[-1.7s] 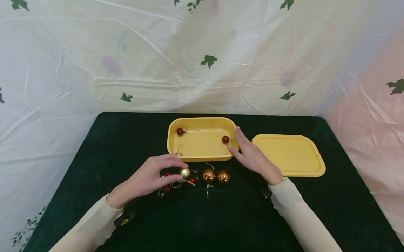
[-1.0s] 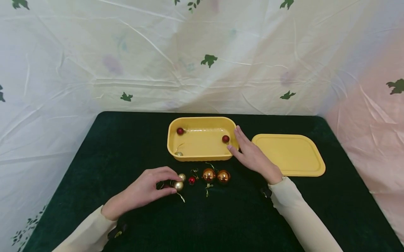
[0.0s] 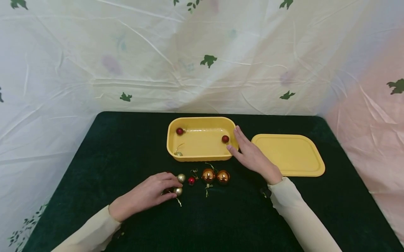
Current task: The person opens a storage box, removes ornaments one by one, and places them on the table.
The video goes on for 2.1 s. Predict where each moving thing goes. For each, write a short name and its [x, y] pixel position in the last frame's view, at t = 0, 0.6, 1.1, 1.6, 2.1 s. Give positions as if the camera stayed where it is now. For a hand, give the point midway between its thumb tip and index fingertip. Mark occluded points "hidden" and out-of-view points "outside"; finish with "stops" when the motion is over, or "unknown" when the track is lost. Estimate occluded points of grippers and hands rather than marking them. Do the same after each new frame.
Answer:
left hand: [180, 193] [179, 191] [170, 153] [169, 142] [170, 142]

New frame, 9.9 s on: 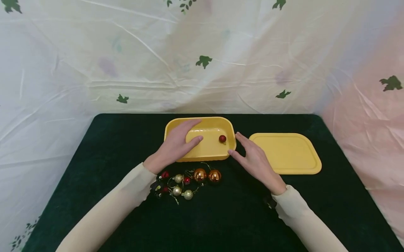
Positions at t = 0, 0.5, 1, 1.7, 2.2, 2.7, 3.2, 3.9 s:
small red ball ornament: [222, 139] [222, 139] [222, 139] [222, 139] [223, 139] [223, 140] [222, 137] [213, 137]
left hand: [202, 128] [217, 128] [224, 131] [225, 133] [225, 136] [226, 140] [225, 136] [215, 136]

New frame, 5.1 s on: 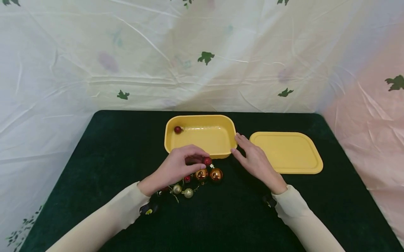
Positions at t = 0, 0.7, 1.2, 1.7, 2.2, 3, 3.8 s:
small red ball ornament: [207, 162] [206, 181] [205, 188] [204, 191] stops
left hand: [208, 162] [206, 181] [206, 187] [205, 191] [203, 193] [200, 184] [172, 138]

